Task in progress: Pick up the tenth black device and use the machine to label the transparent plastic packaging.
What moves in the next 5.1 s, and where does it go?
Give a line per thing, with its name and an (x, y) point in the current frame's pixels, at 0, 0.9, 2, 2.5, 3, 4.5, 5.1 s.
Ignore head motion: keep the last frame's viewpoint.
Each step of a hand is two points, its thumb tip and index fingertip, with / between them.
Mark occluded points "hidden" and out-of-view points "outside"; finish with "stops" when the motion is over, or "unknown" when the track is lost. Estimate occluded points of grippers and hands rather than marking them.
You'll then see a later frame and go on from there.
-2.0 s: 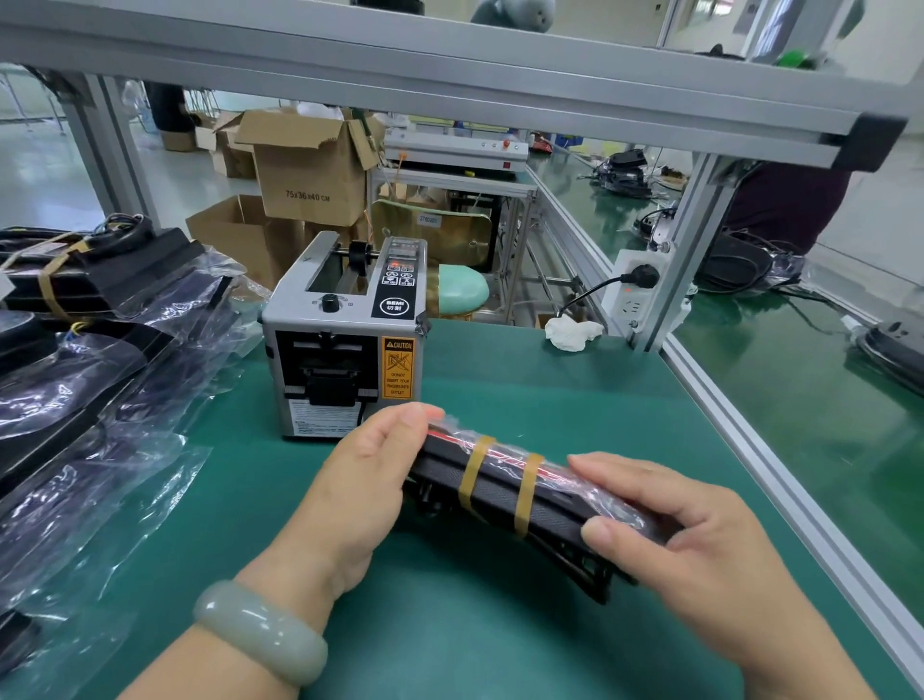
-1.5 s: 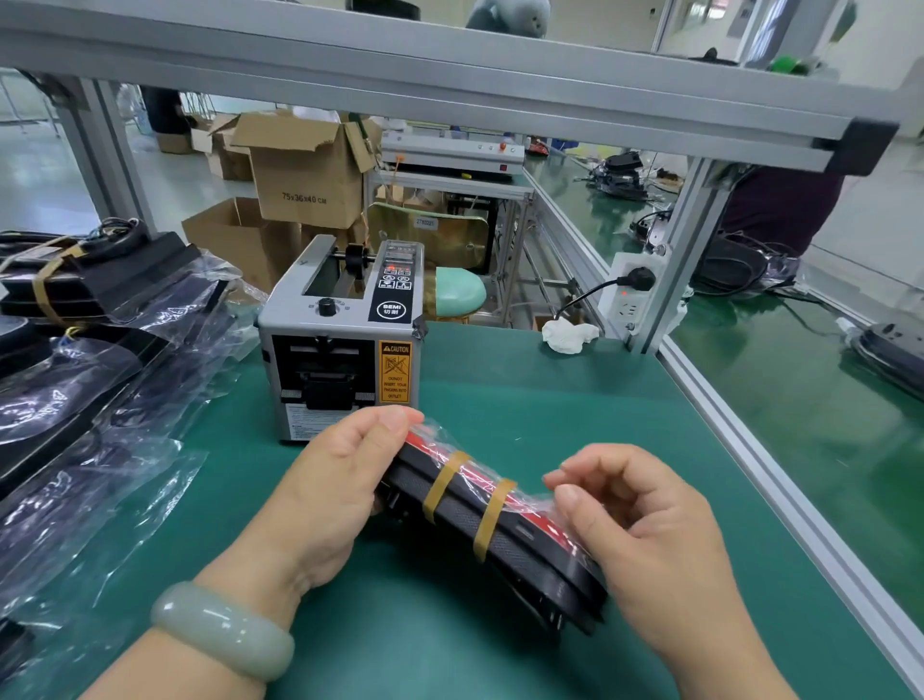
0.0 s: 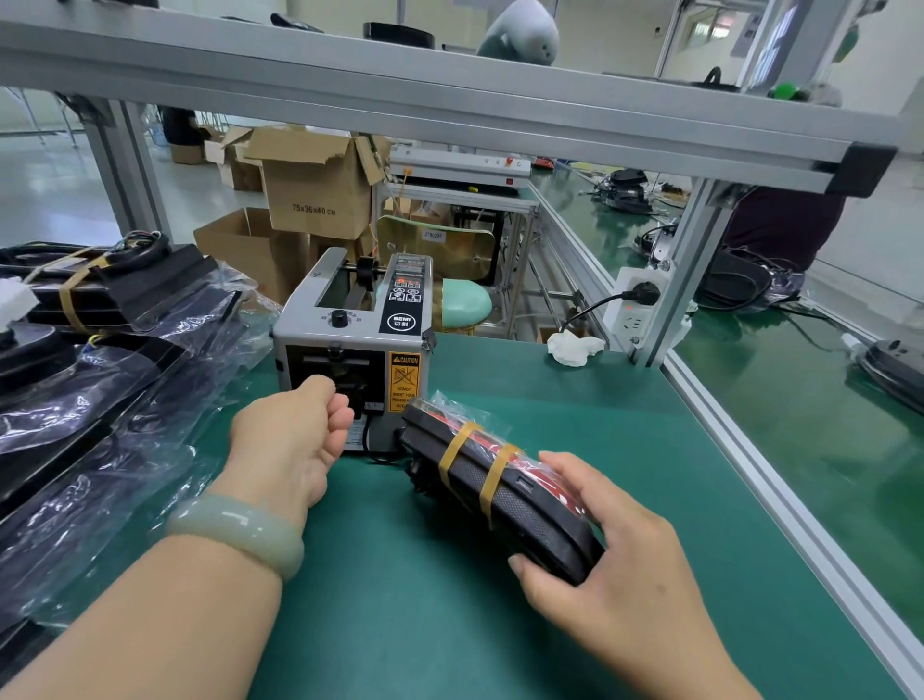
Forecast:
black device with red lens, clear film and rubber bands: (498, 488) (497, 488) (486, 492) (491, 490) (491, 490) (503, 486) (540, 501)
left hand: (325, 383)/(330, 390) (336, 375)/(335, 381) (453, 487)/(464, 495) (459, 485)/(468, 493) (461, 486)/(471, 506) (431, 507)/(492, 437) (563, 510)/(562, 425)
right hand: (514, 578)/(521, 465) (514, 580)/(519, 465) (497, 562)/(506, 474) (495, 570)/(504, 480) (490, 556)/(500, 484) (496, 557)/(520, 474) (508, 571)/(511, 471)

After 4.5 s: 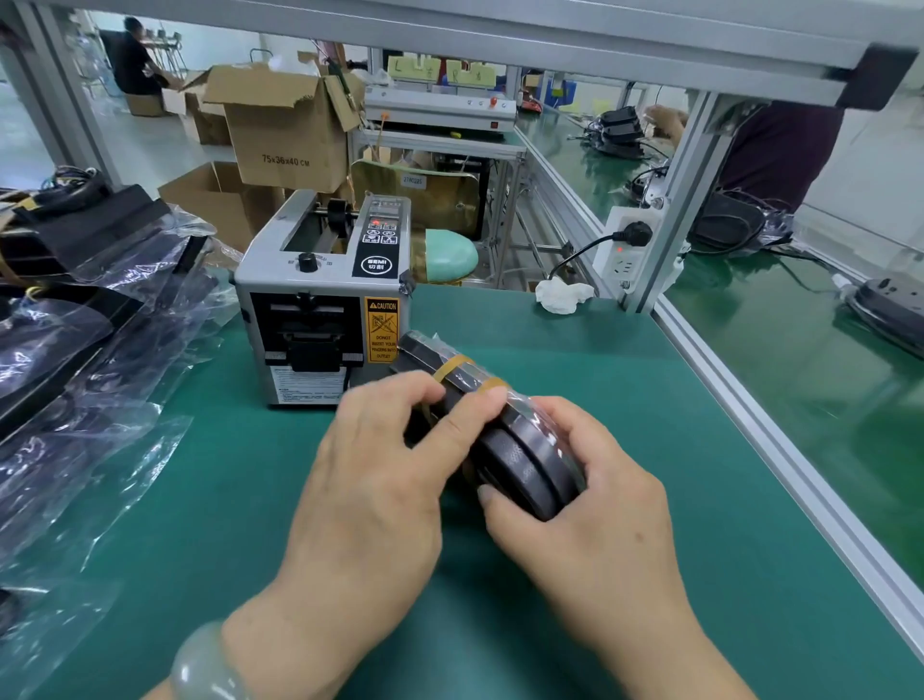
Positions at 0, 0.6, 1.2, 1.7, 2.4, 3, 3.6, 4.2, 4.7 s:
black device with red lens, clear film and rubber bands: (488, 430) (527, 443) (500, 421) (521, 440) (503, 432) (502, 438) (498, 445) stops
left hand: (411, 454)/(476, 381) (551, 450)/(550, 364) (490, 423)/(493, 340) (525, 498)/(539, 346) (303, 318)/(309, 329) (298, 327)/(309, 334) (474, 418)/(449, 470) (465, 454)/(477, 478) (468, 445)/(484, 470)
right hand: (482, 503)/(505, 417) (495, 516)/(495, 414) (491, 524)/(536, 353) (537, 470)/(549, 388) (499, 466)/(521, 381) (495, 479)/(516, 393) (474, 504)/(507, 399) (468, 488)/(501, 394) (476, 488)/(506, 393)

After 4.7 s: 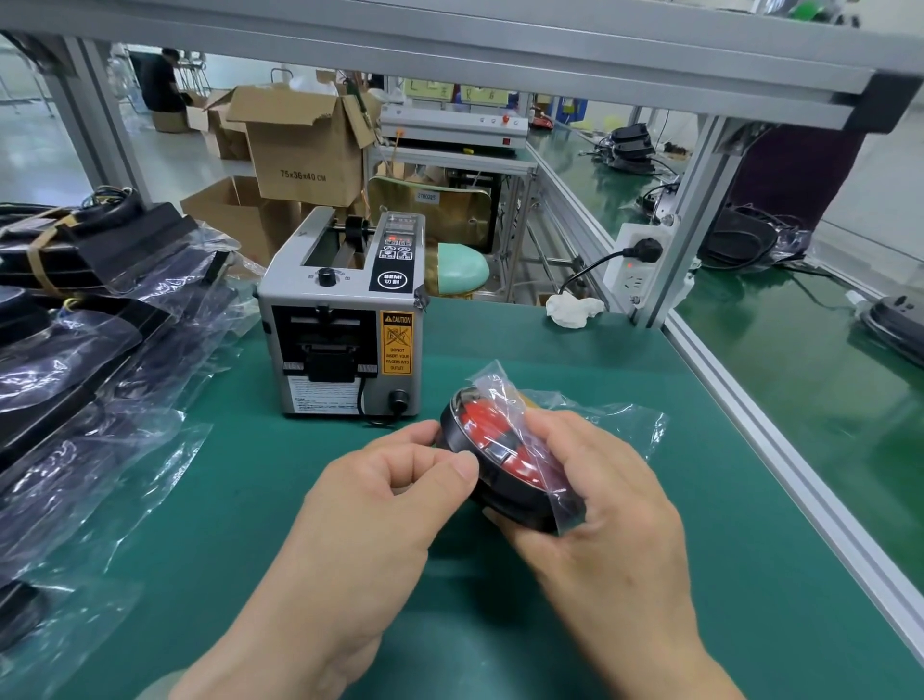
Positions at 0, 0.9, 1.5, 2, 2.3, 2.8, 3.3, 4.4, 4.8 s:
black device with red lens, clear film and rubber bands: (508, 459) (506, 460) (506, 461) (507, 463) (495, 461) (528, 468) (530, 497) (521, 487) (523, 488)
left hand: (480, 456)/(496, 481) (480, 462)/(488, 491) (499, 471)/(439, 395) (548, 516)/(518, 375) (477, 496)/(460, 405) (442, 432)/(439, 368) (491, 429)/(484, 440) (317, 332)/(319, 339) (318, 333)/(322, 345)
right hand: (486, 499)/(517, 407) (483, 498)/(518, 403) (485, 500)/(519, 409) (495, 514)/(528, 390) (541, 538)/(571, 349) (546, 526)/(567, 427) (540, 598)/(508, 445) (532, 567)/(515, 452) (532, 564)/(518, 449)

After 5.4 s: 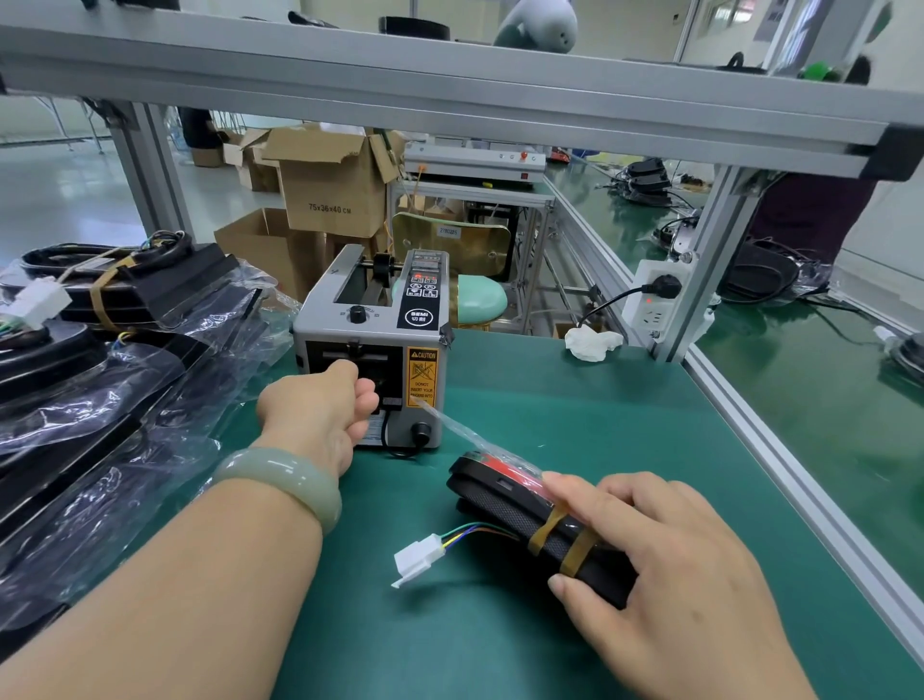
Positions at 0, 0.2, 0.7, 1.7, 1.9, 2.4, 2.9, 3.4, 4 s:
left hand: (347, 366)/(354, 370) (395, 378)/(400, 392) (482, 477)/(500, 501) (495, 479)/(510, 519) (497, 481)/(512, 512) (502, 490)/(515, 490) (475, 464)/(465, 457) (487, 473)/(507, 509) (488, 474)/(504, 510)

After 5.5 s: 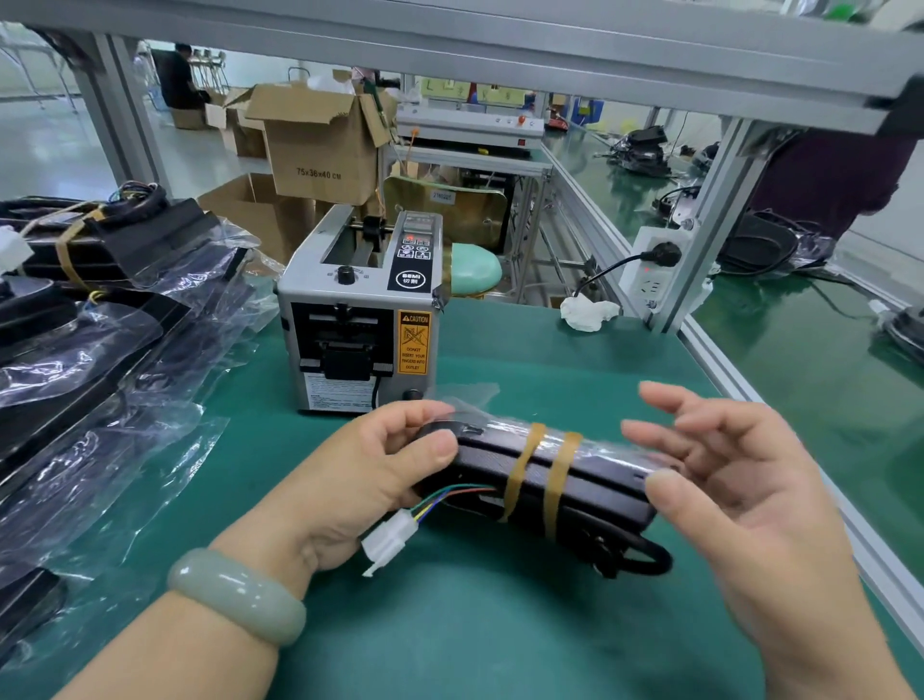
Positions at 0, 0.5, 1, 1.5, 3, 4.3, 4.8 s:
black device with red lens, clear film and rubber bands: (537, 483) (532, 462) (570, 448) (571, 450) (563, 454) stops
left hand: (455, 445)/(460, 415) (435, 408)/(444, 397) (335, 335)/(336, 345) (341, 330)/(339, 337) (435, 379)/(439, 403) (563, 455)/(579, 477) (563, 454)/(578, 465)
right hand: (627, 502)/(659, 435) (560, 545)/(590, 441) (541, 512)/(596, 424) (545, 518)/(590, 428) (532, 516)/(585, 426) (534, 505)/(580, 427) (532, 511)/(573, 428)

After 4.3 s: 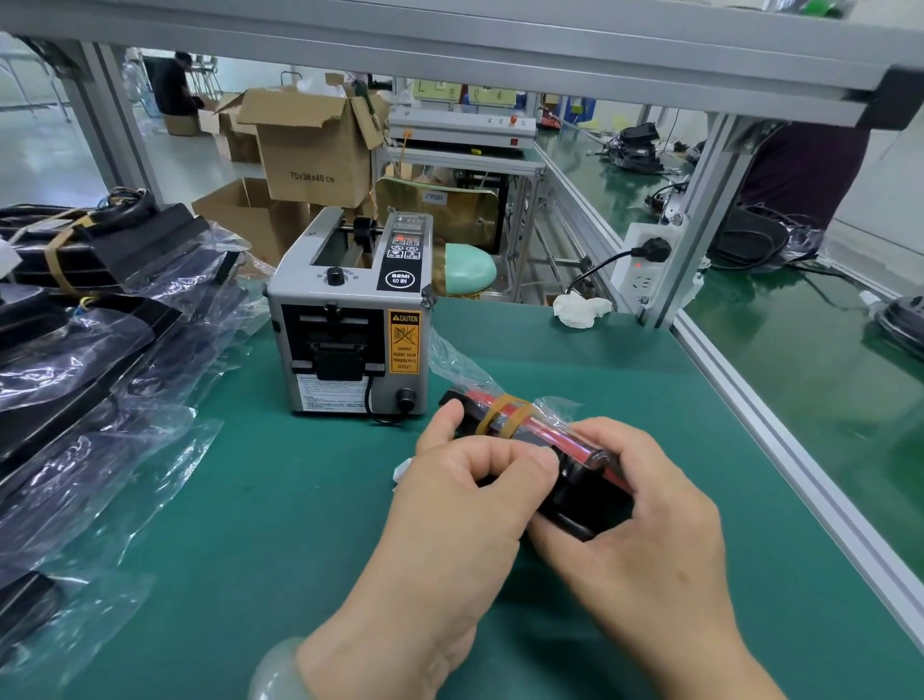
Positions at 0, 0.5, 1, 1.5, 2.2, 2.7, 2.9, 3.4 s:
black device with red lens, clear film and rubber bands: (546, 450) (550, 453) (550, 452) (552, 454) (556, 454) (573, 452) (570, 467) (560, 459)
left hand: (549, 449)/(566, 471) (549, 448)/(564, 459) (547, 446)/(565, 474) (549, 451)/(559, 457) (560, 413)/(525, 418) (593, 420)/(578, 353) (609, 460)/(597, 354) (443, 415)/(448, 328)
right hand: (520, 499)/(564, 421) (518, 505)/(559, 423) (514, 498)/(560, 424) (519, 502)/(560, 424) (505, 513)/(567, 430) (535, 513)/(575, 428) (528, 533)/(562, 447) (638, 508)/(634, 412)

